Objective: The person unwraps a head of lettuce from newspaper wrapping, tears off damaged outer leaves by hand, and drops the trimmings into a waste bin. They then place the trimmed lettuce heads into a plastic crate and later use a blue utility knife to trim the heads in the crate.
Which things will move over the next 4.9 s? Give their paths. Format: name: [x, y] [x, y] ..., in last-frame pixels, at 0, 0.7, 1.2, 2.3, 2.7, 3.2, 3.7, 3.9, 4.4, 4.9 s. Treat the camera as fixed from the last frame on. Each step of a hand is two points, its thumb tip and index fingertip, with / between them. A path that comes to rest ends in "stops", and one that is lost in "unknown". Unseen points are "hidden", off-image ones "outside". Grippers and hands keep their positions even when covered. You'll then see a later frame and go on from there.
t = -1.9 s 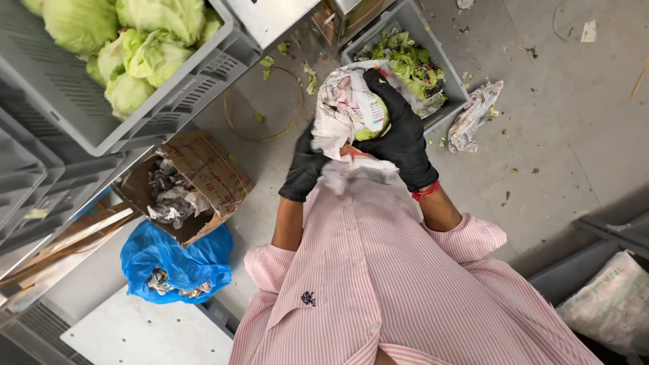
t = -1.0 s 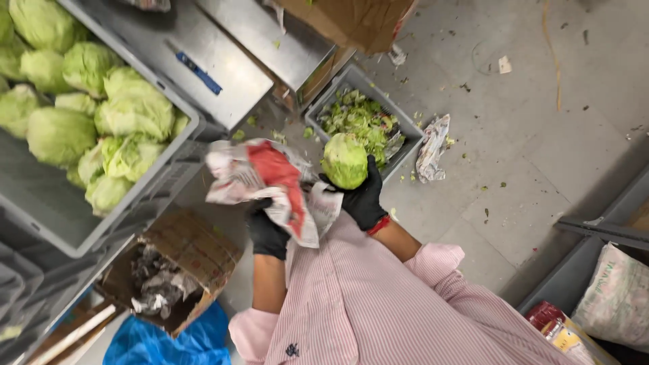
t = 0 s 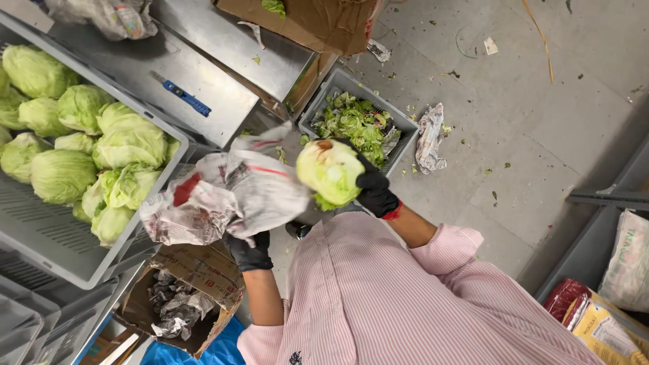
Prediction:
head of lettuce: [330, 171] [330, 202] [302, 217] [289, 175] [258, 183] [282, 178] [267, 197] [261, 210] [255, 216] [252, 225]
newspaper wrapping: [228, 193] [298, 195] [280, 203] [292, 189] [289, 249] [219, 302] [186, 306] stops
left hand: [240, 225]/[245, 215] [311, 240]/[291, 201] [276, 232]/[264, 213] [305, 227]/[274, 207] [270, 277]/[260, 255] [223, 346]/[216, 330] [220, 265]/[228, 244] [239, 246]/[237, 223] [267, 226]/[238, 216] [235, 244]/[238, 232]
right hand: [358, 186]/[327, 148] [350, 202]/[313, 181] [322, 227]/[279, 193] [311, 190]/[295, 164] [280, 181]/[264, 165] [304, 176]/[294, 169] [291, 187]/[278, 176] [274, 188]/[253, 190] [251, 212]/[232, 202] [266, 219]/[260, 216]

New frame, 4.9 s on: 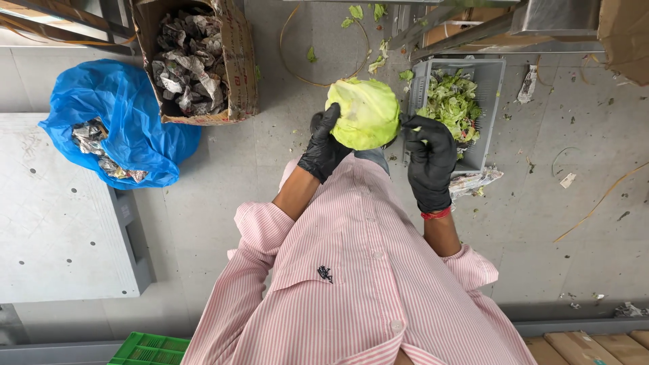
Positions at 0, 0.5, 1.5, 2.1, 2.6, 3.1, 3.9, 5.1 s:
head of lettuce: [363, 114] [364, 124] [359, 137] [359, 115] [361, 117] [375, 124] [377, 131] [368, 112]
left hand: [339, 109]/[341, 100] [350, 124]/[349, 99] [331, 109]/[360, 98] [344, 118]/[349, 97] [330, 117]/[346, 103] [333, 110]/[366, 109] [342, 104]/[382, 115] [328, 113]/[364, 110]
right hand: [406, 136]/[412, 129] [386, 145]/[390, 133] [376, 165]/[398, 126] [431, 132]/[432, 134] [380, 152]/[378, 152] [444, 131]/[441, 112] [444, 133]/[452, 117] [403, 147]/[415, 126]

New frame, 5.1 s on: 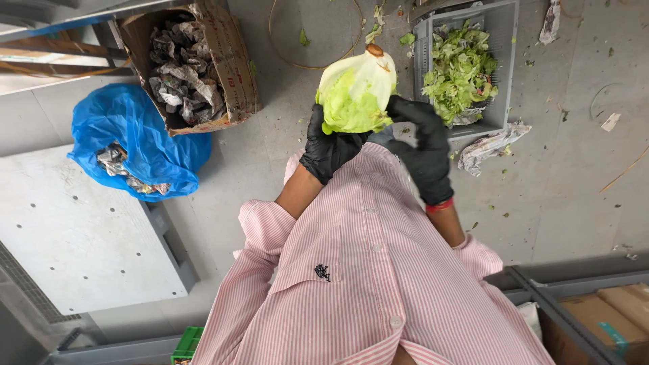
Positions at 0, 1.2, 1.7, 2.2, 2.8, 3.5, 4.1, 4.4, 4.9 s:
head of lettuce: [356, 93] [341, 107] [334, 114] [350, 110] [336, 121] [358, 100] [371, 102] [366, 121] [376, 108]
left hand: [313, 103]/[352, 92] [315, 103]/[339, 87] [316, 101]/[342, 89] [320, 98]/[345, 89] [328, 91]/[357, 94] [319, 92]/[343, 84] [364, 128]/[352, 67] [338, 122]/[345, 89] [361, 125]/[356, 72]
right hand: [395, 127]/[404, 103] [393, 156]/[398, 147] [534, 102]/[532, 91] [363, 143]/[388, 101] [446, 102]/[445, 88] [434, 108]/[439, 86] [434, 115]/[434, 106] [494, 100]/[483, 81] [491, 98]/[498, 90]

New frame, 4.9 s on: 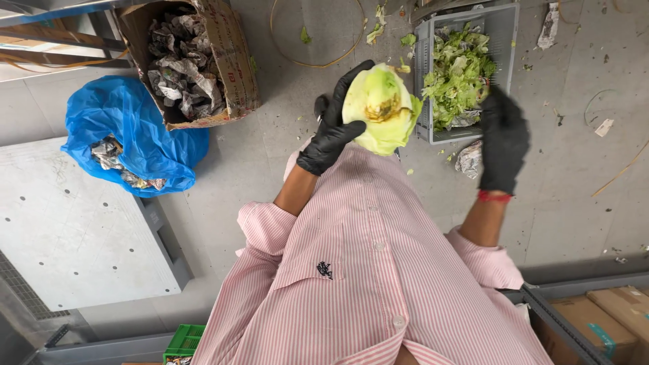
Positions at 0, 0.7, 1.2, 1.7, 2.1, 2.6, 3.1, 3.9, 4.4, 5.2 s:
head of lettuce: [379, 107] [374, 120] [371, 125] [364, 116] [366, 117] [356, 106] [362, 102] [364, 113] [362, 124] [367, 121]
left hand: [364, 124]/[360, 71] [373, 127]/[368, 79] [366, 125]/[374, 80] [364, 117]/[368, 77] [366, 114]/[366, 74] [350, 93]/[345, 66] [357, 97]/[352, 69] [365, 131]/[353, 74] [377, 122]/[365, 90] [385, 137]/[366, 88]
right hand: [495, 98]/[501, 90] [404, 115]/[401, 91] [399, 121]/[404, 103] [403, 132]/[405, 124] [390, 116]/[398, 94] [375, 152]/[385, 138] [373, 128]/[385, 101] [404, 105]/[406, 94] [373, 135]/[375, 109] [375, 134]/[384, 115]

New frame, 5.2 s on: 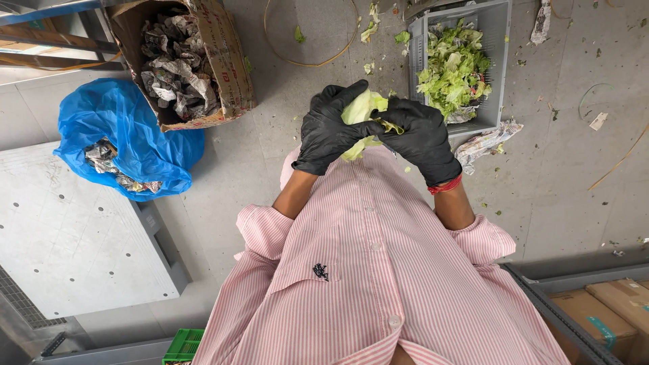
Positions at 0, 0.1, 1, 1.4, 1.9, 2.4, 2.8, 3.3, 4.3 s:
head of lettuce: [363, 119] [365, 120] [363, 118] [366, 120] [363, 117] [362, 110] [365, 105] [365, 107] [363, 114]
left hand: [382, 134]/[362, 85] [382, 135]/[363, 85] [340, 101]/[358, 74] [358, 100]/[371, 76] [348, 93]/[364, 74] [353, 94]/[360, 69] [354, 93]/[356, 66] [345, 94]/[349, 65] [356, 100]/[359, 76]
right hand: [371, 131]/[380, 112] [377, 128]/[386, 111] [509, 94]/[524, 79] [391, 127]/[399, 109] [399, 139]/[404, 128] [364, 145]/[387, 99] [374, 136]/[386, 126] [384, 126]/[398, 102] [385, 120]/[389, 106]

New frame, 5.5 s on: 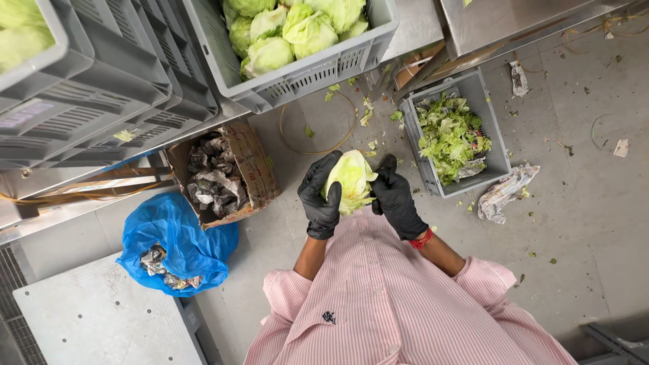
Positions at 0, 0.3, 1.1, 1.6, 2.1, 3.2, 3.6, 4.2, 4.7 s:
head of lettuce: [351, 181] [343, 176] [359, 150] [318, 162] [325, 148] [340, 161] [332, 143] [342, 145] [356, 153]
left hand: [341, 183]/[336, 162] [334, 177]/[328, 157] [353, 155]/[339, 133] [316, 159]/[294, 152] [292, 149]/[299, 132] [340, 153]/[329, 137] [344, 144]/[324, 126] [337, 139]/[324, 125] [337, 140]/[334, 129]
right hand: [371, 182]/[367, 186] [371, 177]/[367, 175] [379, 146]/[372, 143] [377, 150]/[377, 139] [454, 123]/[453, 125] [351, 166]/[346, 157] [350, 182]/[354, 180] [349, 170]/[345, 152] [384, 170]/[384, 156]

